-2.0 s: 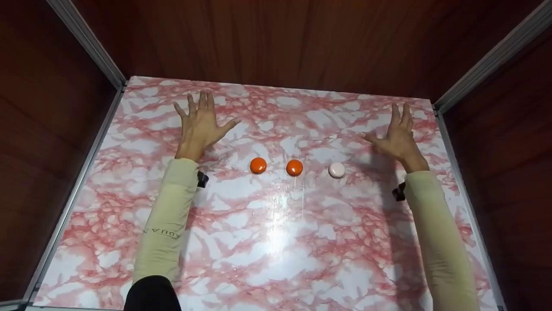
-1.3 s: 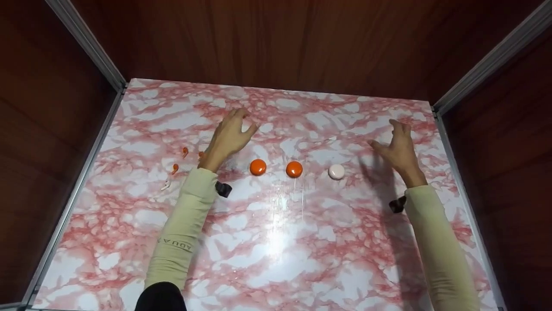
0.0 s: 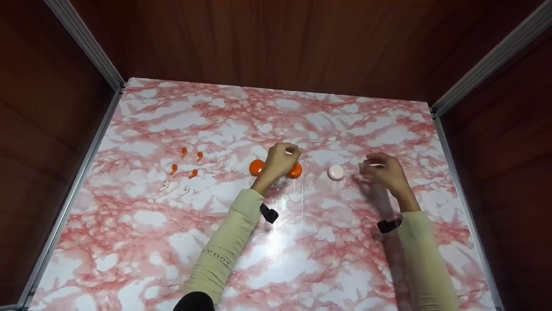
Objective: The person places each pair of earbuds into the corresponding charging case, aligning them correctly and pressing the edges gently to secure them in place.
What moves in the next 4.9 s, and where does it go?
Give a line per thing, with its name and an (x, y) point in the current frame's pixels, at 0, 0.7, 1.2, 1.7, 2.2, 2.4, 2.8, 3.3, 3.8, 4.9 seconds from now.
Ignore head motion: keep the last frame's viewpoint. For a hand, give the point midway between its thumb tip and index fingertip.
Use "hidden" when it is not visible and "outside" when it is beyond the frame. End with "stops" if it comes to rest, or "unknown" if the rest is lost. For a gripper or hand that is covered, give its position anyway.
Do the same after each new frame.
pale pink round charging case: (336, 173) (336, 173) (336, 173) (336, 173) (336, 173) (336, 173) (337, 173) (336, 172) (336, 166) (317, 171)
left hand: (305, 147) (324, 158) (329, 162) (333, 164) (333, 166) (334, 167) (336, 168) (335, 167) (335, 161) (319, 166)
right hand: (368, 157) (358, 164) (352, 164) (350, 165) (348, 167) (346, 167) (346, 167) (345, 166) (344, 161) (326, 167)

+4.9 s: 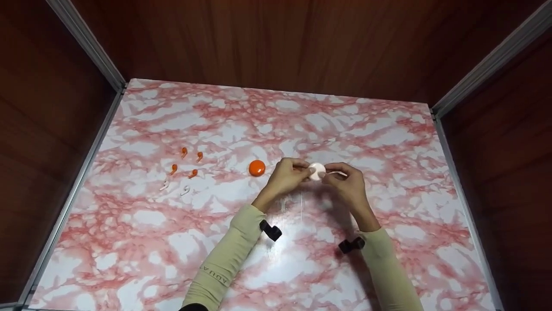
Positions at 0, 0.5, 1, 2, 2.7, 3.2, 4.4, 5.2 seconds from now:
pale pink round charging case: (317, 171) (313, 173) (312, 175) (309, 177) (309, 178) (306, 177) (304, 176) (309, 174)
left hand: (318, 167) (314, 168) (314, 169) (311, 170) (310, 171) (307, 170) (302, 168) (260, 155)
right hand: (326, 168) (319, 172) (317, 173) stops

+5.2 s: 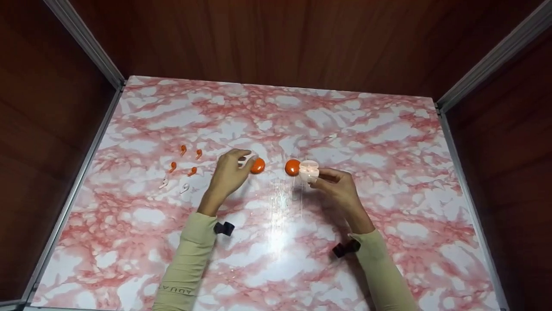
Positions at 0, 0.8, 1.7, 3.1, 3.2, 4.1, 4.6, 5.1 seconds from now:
pale pink earbud: (185, 188) hidden hidden (185, 182) (185, 182) (221, 168) (245, 164) (271, 160)
left hand: (259, 152) (216, 159) (192, 179) (191, 189) (192, 188) (226, 166) (250, 159) (276, 155)

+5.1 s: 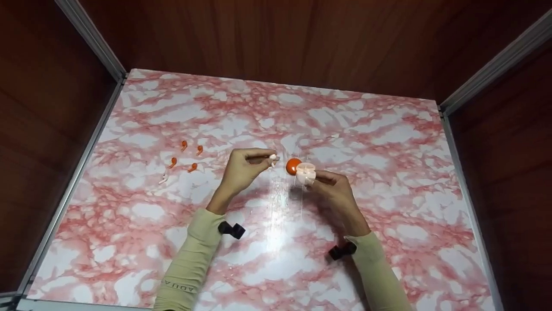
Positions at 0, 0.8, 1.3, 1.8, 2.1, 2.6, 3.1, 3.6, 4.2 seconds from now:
pale pink earbud: (273, 159) (299, 161) (308, 162) (310, 165) (311, 165) (308, 167) (310, 171) (309, 171) hidden
left hand: (279, 154) (304, 155) (312, 156) (315, 160) (315, 160) (312, 161) (312, 166) (312, 166) (285, 150)

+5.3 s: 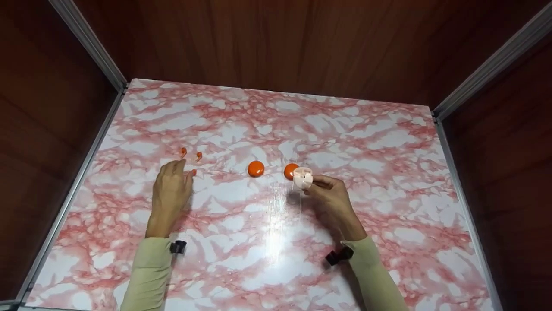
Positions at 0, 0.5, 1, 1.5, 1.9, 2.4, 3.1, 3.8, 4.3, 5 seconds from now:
pale pink earbud: hidden hidden hidden hidden (163, 177) (163, 177) (182, 174) (222, 161) (267, 160) (296, 159)
left hand: (193, 163) (174, 170) (171, 177) (171, 180) (172, 183) (172, 183) (184, 175) (225, 154) (271, 151) (298, 155)

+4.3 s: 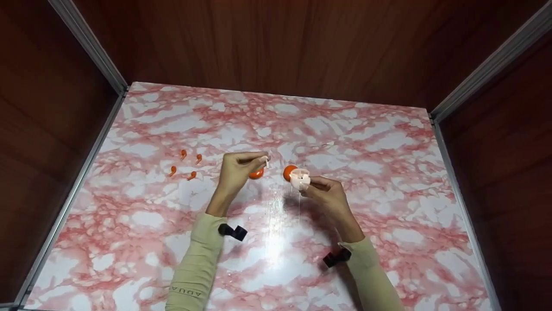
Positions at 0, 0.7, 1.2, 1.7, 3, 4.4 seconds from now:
pale pink earbud: (267, 161) (294, 161) (297, 165) (299, 167) (298, 174) hidden
left hand: (270, 153) (297, 156) (301, 161) (303, 163) (302, 168) (301, 167)

